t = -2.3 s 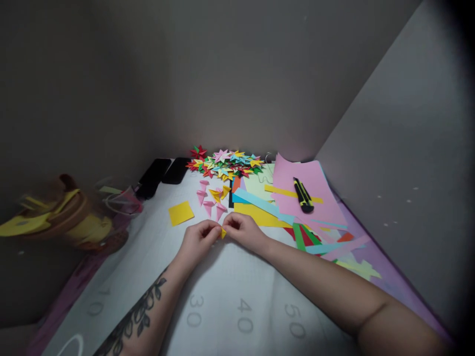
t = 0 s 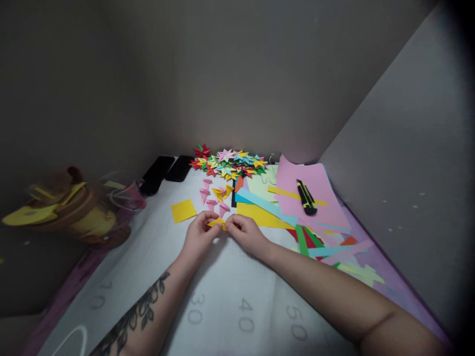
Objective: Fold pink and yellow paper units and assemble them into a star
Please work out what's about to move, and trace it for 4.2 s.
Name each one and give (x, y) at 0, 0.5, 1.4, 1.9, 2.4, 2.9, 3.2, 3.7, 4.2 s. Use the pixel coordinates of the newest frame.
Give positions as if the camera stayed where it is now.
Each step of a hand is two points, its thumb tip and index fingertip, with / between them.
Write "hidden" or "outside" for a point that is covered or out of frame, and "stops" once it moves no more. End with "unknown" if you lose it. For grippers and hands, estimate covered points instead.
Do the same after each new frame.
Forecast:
yellow folded paper unit: (218, 223) (223, 224) (223, 221) (218, 220) (222, 226) (216, 223) (214, 221) (221, 233) (223, 240)
pink folded paper unit: (223, 209) (223, 209) (223, 209) (223, 209) (223, 209) (223, 209) (223, 209) (221, 210) (218, 228)
left hand: (222, 224)/(218, 218) (223, 222)/(218, 217) (220, 217)/(214, 212) (214, 216)/(211, 222) (221, 224)/(217, 231) (222, 223)/(221, 228) (211, 216)/(212, 222) (219, 227)/(219, 230) (217, 235)/(220, 238)
right hand: (226, 224)/(228, 232) (227, 224)/(226, 229) (229, 220)/(231, 224) (230, 223)/(230, 229) (225, 225)/(229, 231) (222, 224)/(226, 230) (223, 227)/(224, 233) (226, 207)/(223, 206) (224, 235)/(219, 230)

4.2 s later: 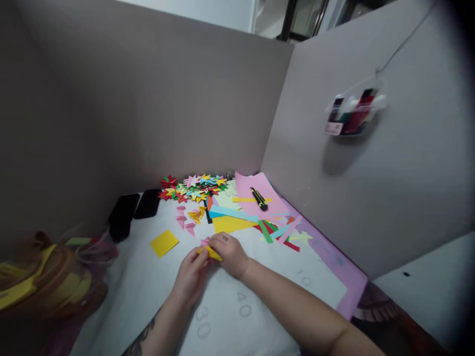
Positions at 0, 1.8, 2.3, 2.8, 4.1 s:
pink folded paper unit: (206, 244) (203, 270) (204, 267) (203, 265) (200, 264)
white cable: hidden hidden hidden (299, 135) (284, 191)

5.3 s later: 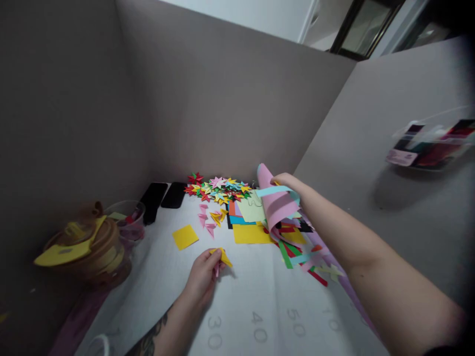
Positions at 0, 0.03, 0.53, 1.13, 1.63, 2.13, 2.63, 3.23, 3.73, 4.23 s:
yellow folded paper unit: (224, 258) (225, 259) (223, 257) (225, 256) (218, 247) (225, 245) (228, 240) (225, 240) (222, 243) (222, 244)
pink folded paper unit: (217, 271) (218, 270) (218, 268) (220, 267) (217, 257) (215, 247) (218, 246) (221, 250) stops
large pink and blue paper sheets: (275, 198) (277, 198) (278, 205) (280, 213) stops
left hand: (223, 249)/(225, 253) (223, 249)/(225, 253) (223, 249)/(225, 254) (224, 248)/(226, 251) (224, 248)/(224, 252) (220, 245)/(218, 242) (217, 244)/(216, 246) (220, 245)/(218, 250) (219, 246)/(218, 251) (218, 249)/(218, 258)

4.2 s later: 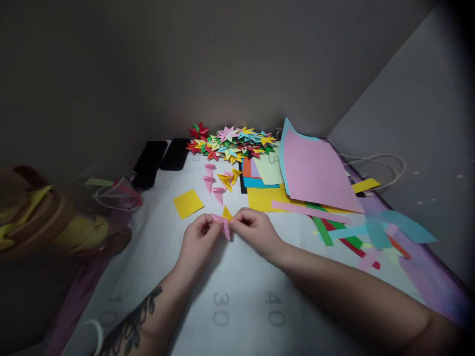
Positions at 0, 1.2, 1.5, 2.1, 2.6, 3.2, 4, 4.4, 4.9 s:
left hand: (222, 222)/(221, 232) (224, 223)/(223, 230) (221, 223)/(219, 227) (222, 221)/(219, 226) (222, 221)/(218, 226) (225, 224)/(218, 217) (220, 224)/(219, 220) (220, 224)/(219, 217) (221, 222)/(217, 217)

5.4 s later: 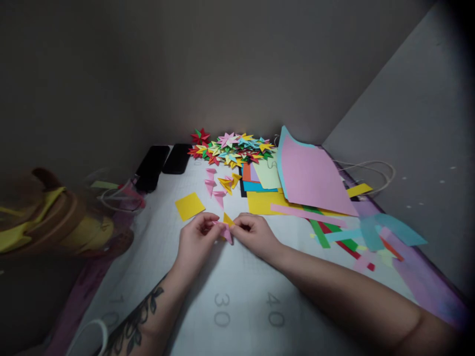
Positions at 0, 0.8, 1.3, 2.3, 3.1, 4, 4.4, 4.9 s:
right hand: (232, 227)/(235, 239) (230, 227)/(236, 234) (229, 224)/(235, 230) (232, 223)/(235, 228) (231, 224)/(235, 237) stops

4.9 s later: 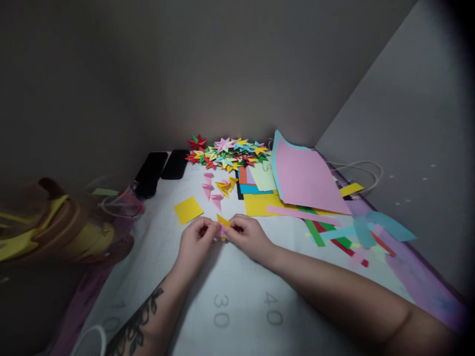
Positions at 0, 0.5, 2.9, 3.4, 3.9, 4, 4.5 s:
yellow folded paper unit: (223, 222) (222, 223) (223, 219) (222, 217) (237, 199) (237, 202) (228, 211)
pink folded paper unit: (220, 231) (223, 237) (222, 229) (221, 228) (232, 209) (232, 211) (227, 224)
left hand: (218, 223)/(217, 232) (221, 227)/(210, 223) unknown
right hand: (226, 229)/(232, 238) (228, 228)/(231, 235) (227, 222)/(228, 228) (227, 222)/(228, 227) (240, 207)/(241, 215) (239, 207)/(241, 216) (232, 215)/(234, 222)

